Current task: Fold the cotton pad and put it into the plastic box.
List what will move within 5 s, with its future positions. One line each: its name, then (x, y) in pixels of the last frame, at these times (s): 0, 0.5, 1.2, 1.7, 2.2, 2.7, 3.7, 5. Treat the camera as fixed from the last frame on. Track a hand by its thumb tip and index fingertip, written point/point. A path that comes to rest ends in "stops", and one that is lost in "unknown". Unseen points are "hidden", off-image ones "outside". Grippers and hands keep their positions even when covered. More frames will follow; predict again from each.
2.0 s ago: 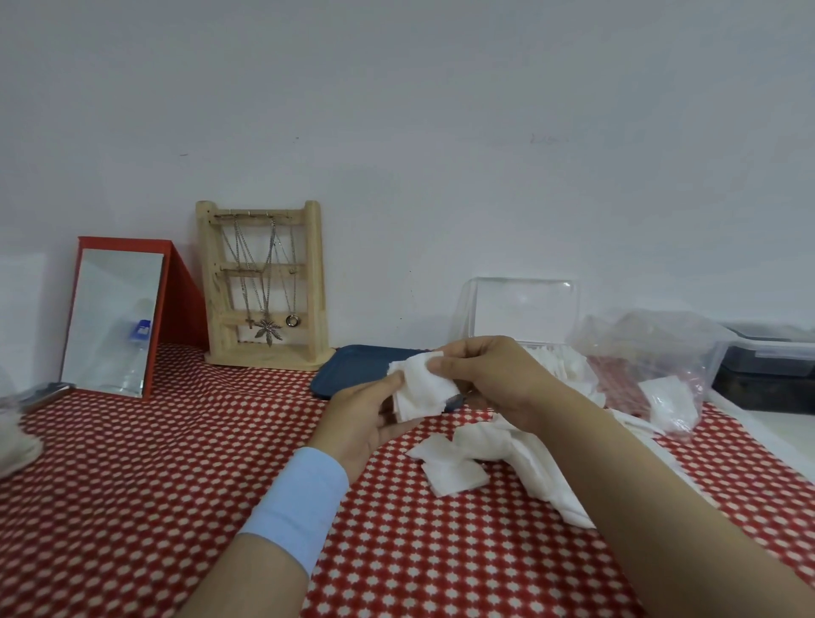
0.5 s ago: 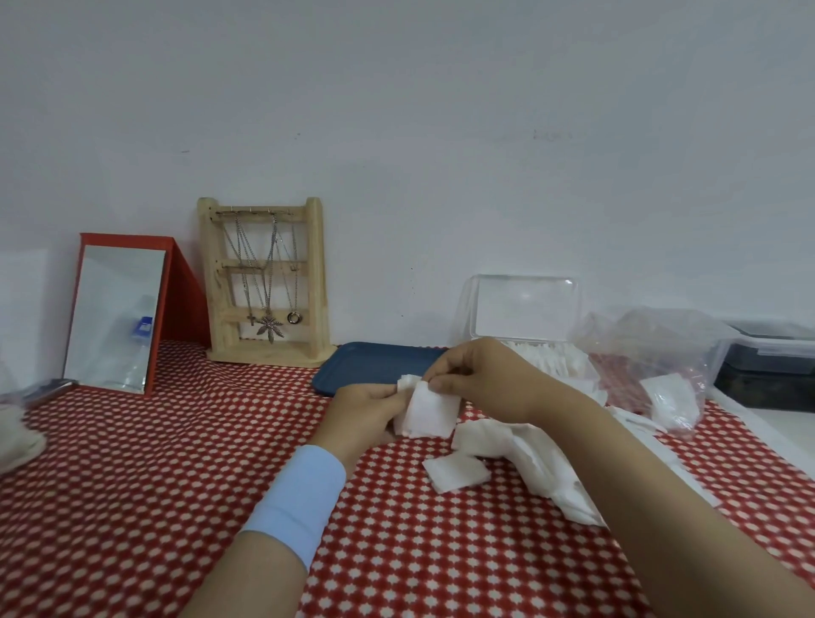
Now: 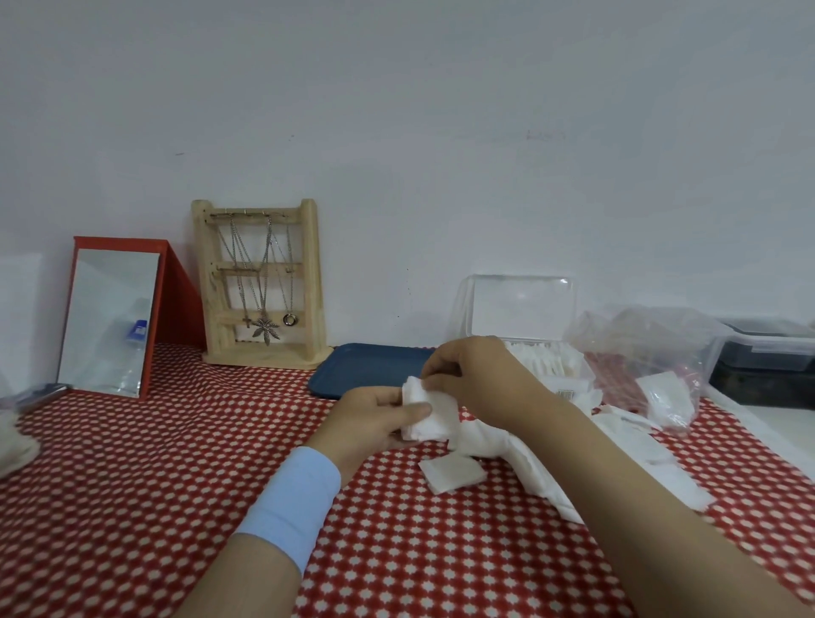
stack of white cotton pads: (429, 410) (423, 406) (395, 391) (412, 391) (428, 385) (440, 393) (500, 353) hidden
white square cotton pad: (452, 473) (452, 473) (455, 476) (429, 381) hidden hidden hidden hidden
left hand: (426, 405)/(424, 401) (422, 405)/(429, 399) (388, 392)/(385, 386) (405, 398)/(410, 386) (425, 389)/(427, 381) (427, 402)/(416, 357) (479, 359)/(490, 354) (495, 355)/(496, 336)
right hand: (427, 374)/(422, 379) (413, 387)/(420, 373) (445, 482)/(412, 450) (417, 384)/(427, 377) (417, 381)/(438, 358) (436, 387)/(436, 389) (507, 371)/(526, 365) (523, 349)/(522, 329)

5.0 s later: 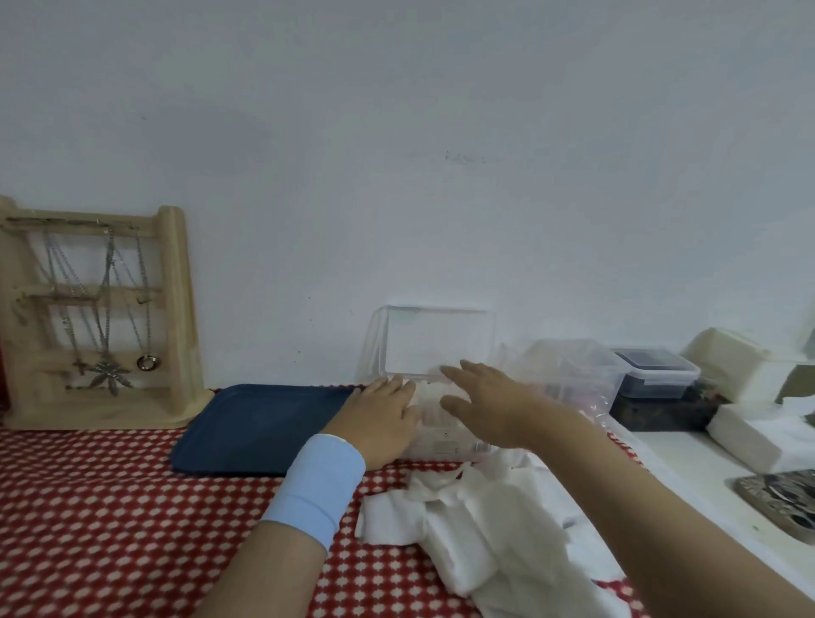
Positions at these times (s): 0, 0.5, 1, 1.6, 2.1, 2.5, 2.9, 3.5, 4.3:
stack of white cotton pads: hidden hidden hidden (428, 459) (367, 449) (339, 455) (377, 458) (379, 453) (376, 450)
left hand: (413, 403)/(414, 375) (427, 397)/(426, 369) (416, 446)/(435, 443) (422, 435)/(422, 419) (364, 456)/(374, 438) (334, 451)/(344, 446) (349, 447)/(361, 446) (361, 448)/(374, 443) (357, 453)/(375, 446)
right hand: (443, 397)/(441, 369) (450, 416)/(438, 384) (442, 462)/(428, 464) (422, 420)/(413, 430) (431, 500)/(420, 481) (412, 432)/(410, 439) (389, 450)/(394, 450) (382, 443)/(394, 435) (379, 441)/(398, 448)

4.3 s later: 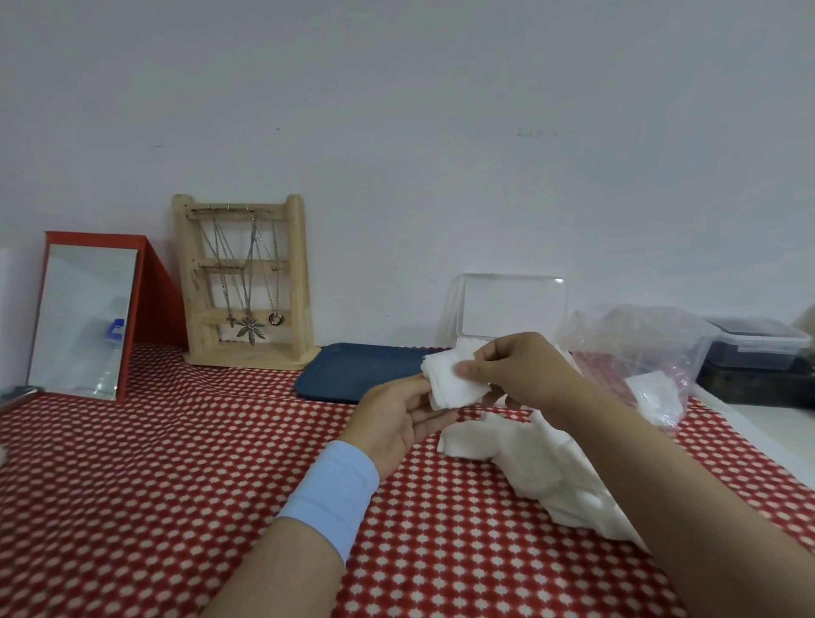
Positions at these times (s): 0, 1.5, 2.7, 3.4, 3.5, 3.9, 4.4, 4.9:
stack of white cotton pads: (453, 378) (455, 385) (448, 376) (420, 381) (426, 383) (450, 384) (453, 388) (432, 389)
white square cotton pad: (467, 440) (467, 440) (453, 380) (464, 386) (462, 374) hidden hidden hidden
left hand: (437, 380)/(452, 378) (451, 387)/(457, 384) (432, 368)/(445, 370) (408, 365)/(410, 370) (414, 367)/(417, 372) (430, 371)/(439, 373) (450, 404)/(443, 381) (427, 392)/(427, 380)
right hand: (456, 369)/(472, 376) (451, 375)/(469, 347) (447, 384)/(453, 379) (461, 385)/(464, 371) (459, 369)/(462, 368) (443, 380)/(461, 377) (462, 371)/(466, 362) (492, 427)/(496, 419)

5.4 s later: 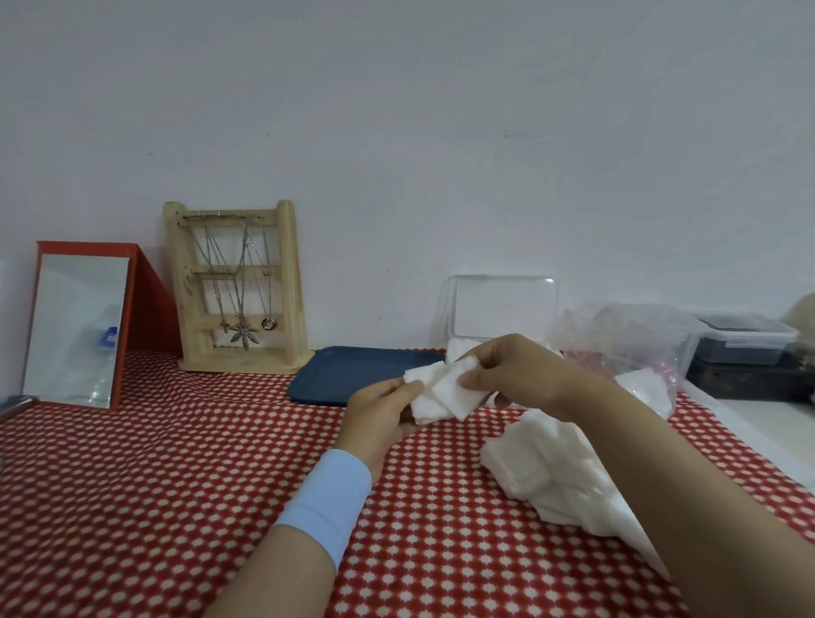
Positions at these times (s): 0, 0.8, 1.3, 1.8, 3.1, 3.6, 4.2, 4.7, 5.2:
stack of white cotton pads: (437, 391) (455, 400) (486, 360) (506, 346) hidden hidden hidden hidden hidden
pile of loose white cotton pads: (560, 474) (560, 474) (560, 474) (560, 474) (560, 474) (575, 475) (540, 457) (581, 488) (524, 459)
left hand: (420, 387)/(424, 384) (454, 409)/(455, 389) (456, 368)/(439, 340) (480, 359)/(494, 357) (492, 356)/(493, 348) (587, 432)/(561, 383) (484, 460)/(484, 434) (613, 526)/(606, 487) (518, 372)/(526, 390)
right hand: (464, 382)/(456, 385) (445, 393)/(441, 346) (491, 359)/(495, 363) (516, 354)/(529, 355) (520, 339)/(504, 345) (573, 423)/(556, 375) (530, 464)/(516, 422) (634, 537)/(615, 489) (528, 385)/(539, 378)

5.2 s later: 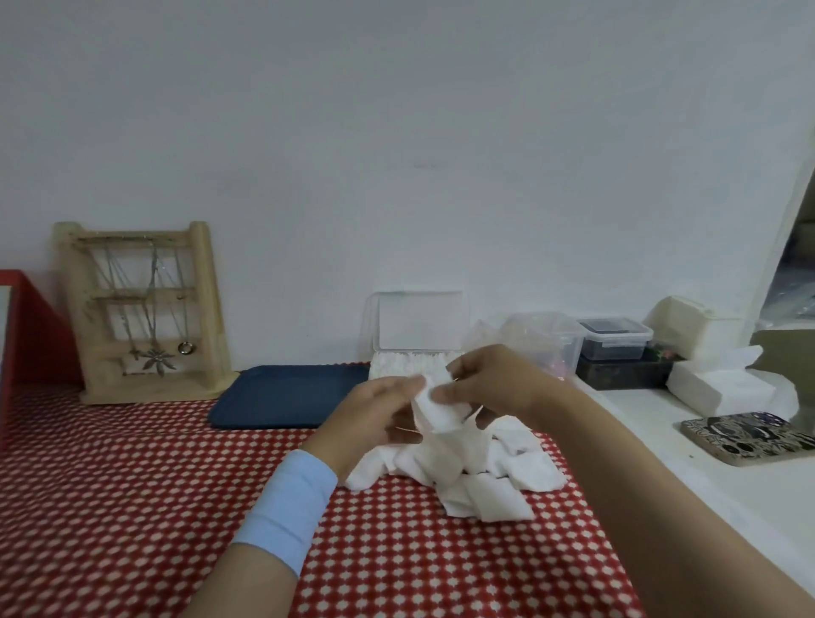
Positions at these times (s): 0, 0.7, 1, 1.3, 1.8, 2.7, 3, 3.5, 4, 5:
stack of white cotton pads: (441, 404) (371, 386) (366, 388) (363, 394) (360, 394) (363, 401) (363, 390) (357, 381) (361, 395) (353, 389)
left hand: (422, 385)/(430, 401) (358, 407)/(369, 393) (352, 407)/(363, 397) (350, 403)/(365, 394) (357, 416)/(365, 398) (358, 424)/(367, 403) (348, 407)/(360, 401) (344, 406)/(354, 400) (349, 391)/(362, 392) (342, 404)/(351, 392)
right hand: (430, 397)/(441, 389) (375, 367)/(373, 364) (370, 376)/(369, 373) (366, 383)/(369, 379) (363, 391)/(370, 389) (364, 395)/(369, 391) (372, 375)/(377, 373) (368, 366)/(371, 366) (361, 391)/(357, 381) (356, 385)/(358, 382)

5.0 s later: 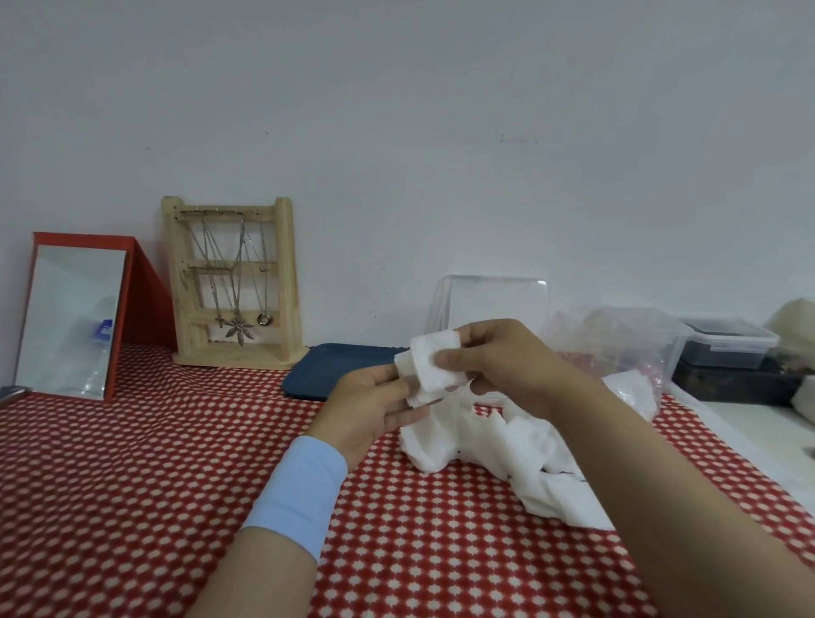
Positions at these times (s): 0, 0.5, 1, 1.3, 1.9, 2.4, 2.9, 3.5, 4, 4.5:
stack of white cotton pads: (432, 367) (434, 376) (438, 383) (438, 384) (418, 381) (426, 386) (419, 376) (437, 380) (434, 370) (436, 376)
left hand: (419, 382)/(428, 372) (423, 398)/(435, 380) (427, 400)/(437, 382) (437, 397)/(436, 380) (409, 370)/(413, 368) (426, 366)/(435, 381) (421, 379)/(423, 368) (427, 376)/(434, 370) (408, 363)/(419, 365) (415, 360)/(430, 369)
right hand: (437, 362)/(439, 360) (434, 377)/(444, 366) (432, 388)/(443, 374) (439, 362)/(442, 364) (480, 397)/(478, 393) (450, 383)/(435, 357) (452, 367)/(458, 368) (442, 382)/(447, 354) (446, 360)/(461, 364) (433, 367)/(446, 364)

